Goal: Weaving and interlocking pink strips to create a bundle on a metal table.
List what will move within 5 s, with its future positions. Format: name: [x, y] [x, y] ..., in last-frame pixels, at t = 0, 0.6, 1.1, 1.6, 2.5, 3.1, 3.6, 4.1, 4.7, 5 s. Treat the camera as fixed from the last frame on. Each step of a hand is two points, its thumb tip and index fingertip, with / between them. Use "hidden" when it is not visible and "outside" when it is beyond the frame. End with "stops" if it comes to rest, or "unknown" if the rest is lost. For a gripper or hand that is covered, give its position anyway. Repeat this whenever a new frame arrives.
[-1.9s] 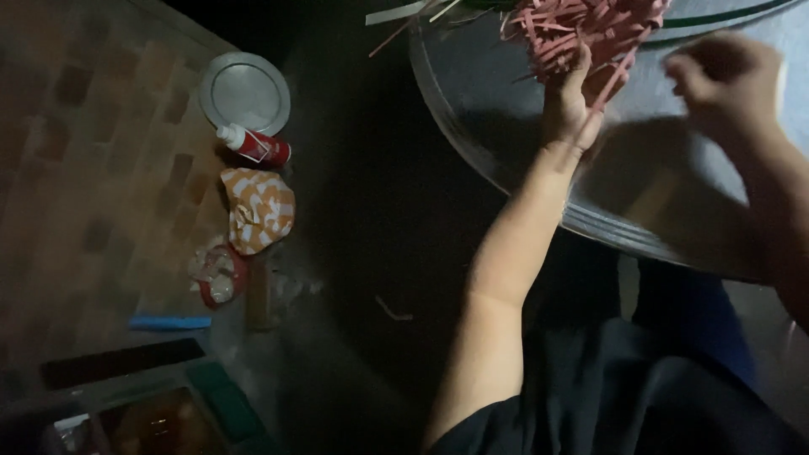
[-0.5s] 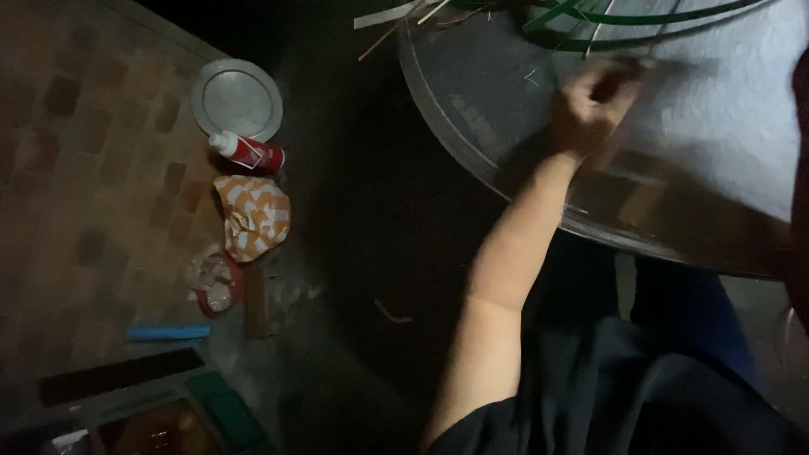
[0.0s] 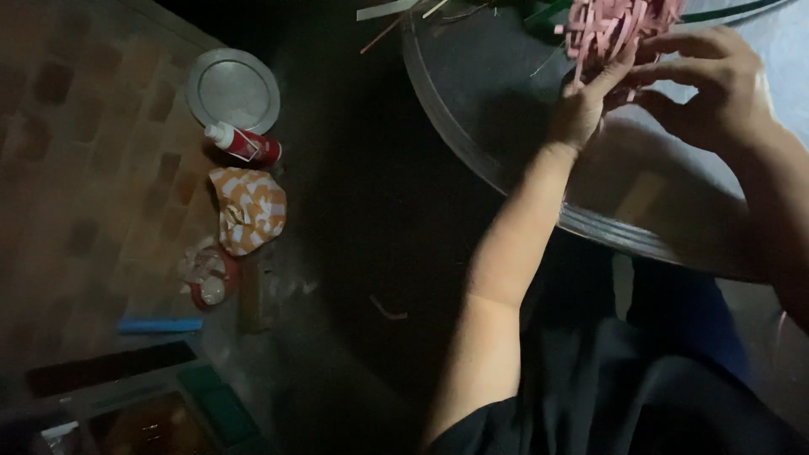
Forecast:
pink woven strip bundle: [619, 28] [622, 29] [585, 39] [579, 45] [615, 39] [616, 37] [672, 34] [633, 41] [635, 42] [628, 38]
left hand: [629, 56]/[640, 33] [610, 57]/[613, 91] [610, 50]/[636, 57] [609, 50]/[607, 47] [634, 74]/[653, 85] [636, 67]/[615, 20] [547, 70]/[636, 44] [618, 67]/[618, 58] [612, 71]/[614, 64] [606, 69]/[605, 69]
right hand: [626, 95]/[630, 77] [647, 69]/[638, 80] [631, 74]/[629, 94] [625, 84]/[617, 96] [694, 72]/[692, 51] [667, 61]/[671, 63] [672, 68]/[679, 69] [669, 63]/[676, 63] [703, 40]/[716, 49] [700, 30]/[710, 35]

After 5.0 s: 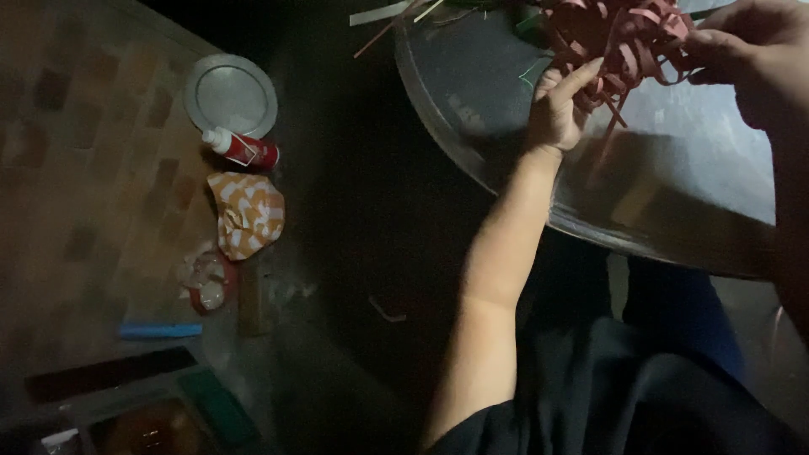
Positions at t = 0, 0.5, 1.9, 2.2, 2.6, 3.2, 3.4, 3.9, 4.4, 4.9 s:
pink woven strip bundle: [617, 40] [603, 36] [616, 53] [623, 59] [622, 53] [617, 53] [617, 55] [621, 55] [639, 64] [593, 89]
left hand: [595, 71]/[594, 71] [590, 60]/[589, 67] [607, 95]/[613, 95] [620, 109]/[626, 86] [618, 96]/[611, 57] [605, 62]/[607, 43] [609, 64]/[613, 44] [616, 70]/[620, 42] [634, 79]/[641, 59] [591, 109]/[564, 68]
right hand: [687, 32]/[698, 37] [684, 36]/[701, 42] [671, 42]/[721, 31] [672, 48]/[692, 46] [652, 71]/[678, 48] [683, 69]/[677, 29] [677, 64]/[680, 39] [663, 59]/[689, 51] [668, 86]/[657, 67] [615, 117]/[617, 109]

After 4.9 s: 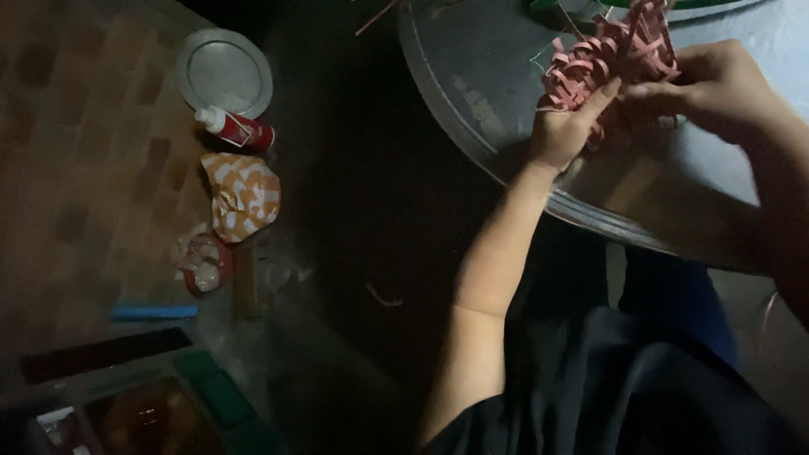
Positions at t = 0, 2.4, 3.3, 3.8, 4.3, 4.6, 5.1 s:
pink woven strip bundle: [613, 70] [625, 93] [648, 74] [593, 78] [583, 75] stops
left hand: [610, 90]/[583, 46] [617, 111]/[622, 109] [582, 122]/[500, 86] [606, 99]/[624, 76] [615, 96]/[611, 98] [613, 97]/[600, 71] [606, 96]/[581, 69]

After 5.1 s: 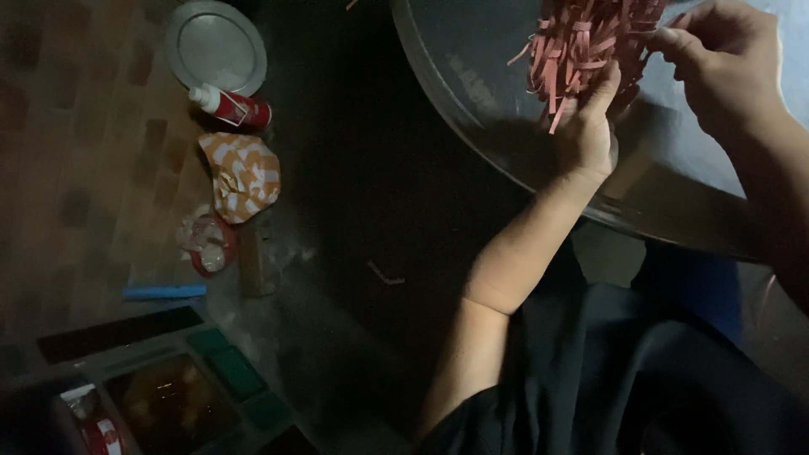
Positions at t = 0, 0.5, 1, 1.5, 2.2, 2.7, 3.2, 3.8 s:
pink woven strip bundle: [592, 44] [595, 44] [597, 48] [630, 66] [676, 90] [671, 99] [673, 108] [665, 119]
left hand: [612, 67]/[587, 36] [619, 89]/[602, 57] [640, 96]/[613, 66] [620, 92]/[608, 36] [635, 74]/[646, 52] [634, 77]/[641, 61] [636, 80]/[639, 67] [640, 86]/[640, 81]
right hand: [647, 30]/[667, 44] [667, 27]/[678, 36] [662, 18]/[668, 30] unknown

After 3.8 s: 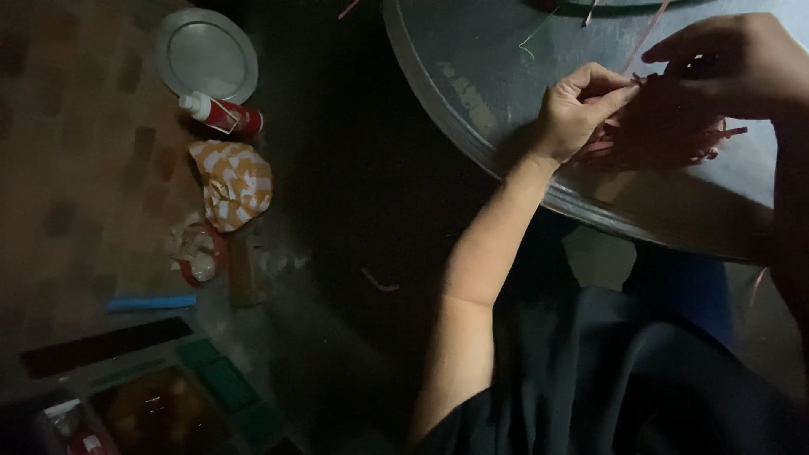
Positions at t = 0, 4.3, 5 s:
pink woven strip bundle: [655, 124] [661, 111] [636, 62]
left hand: [631, 91]/[631, 87] [627, 90]/[630, 78] [574, 62]/[574, 63]
right hand: [661, 88]/[653, 60] [659, 68]/[661, 70] [660, 101]/[635, 78]

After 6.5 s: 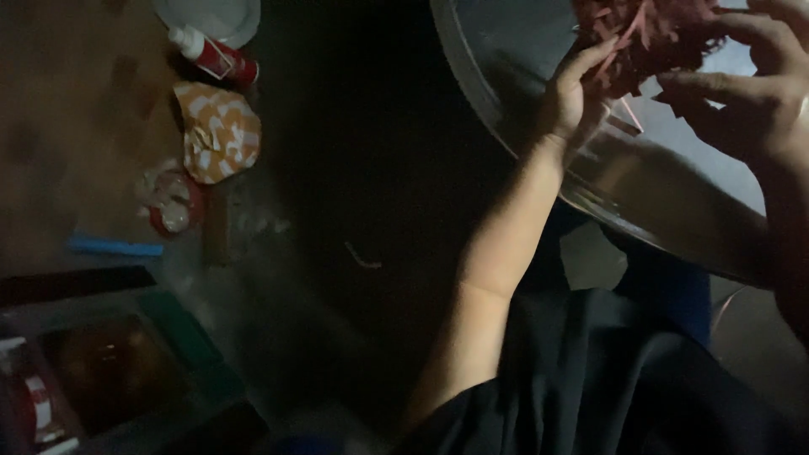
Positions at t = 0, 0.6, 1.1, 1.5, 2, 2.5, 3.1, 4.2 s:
pink woven strip bundle: [647, 35] [640, 21] [633, 20] [635, 19] [664, 7] [655, 11] [664, 15] [688, 17]
left hand: [611, 47]/[631, 21] [634, 44]/[631, 29] [627, 46]/[620, 64] [628, 45]/[624, 56] [665, 53]/[663, 25] [658, 50]/[653, 20] [660, 51]/[650, 20] [656, 71]/[668, 46]
right hand: [657, 85]/[669, 80] [648, 86]/[663, 85] [649, 83]/[652, 94] [654, 94]/[658, 94] [709, 57]/[707, 46] [709, 54]/[718, 60] [697, 63]/[711, 76] [707, 44]/[727, 68]

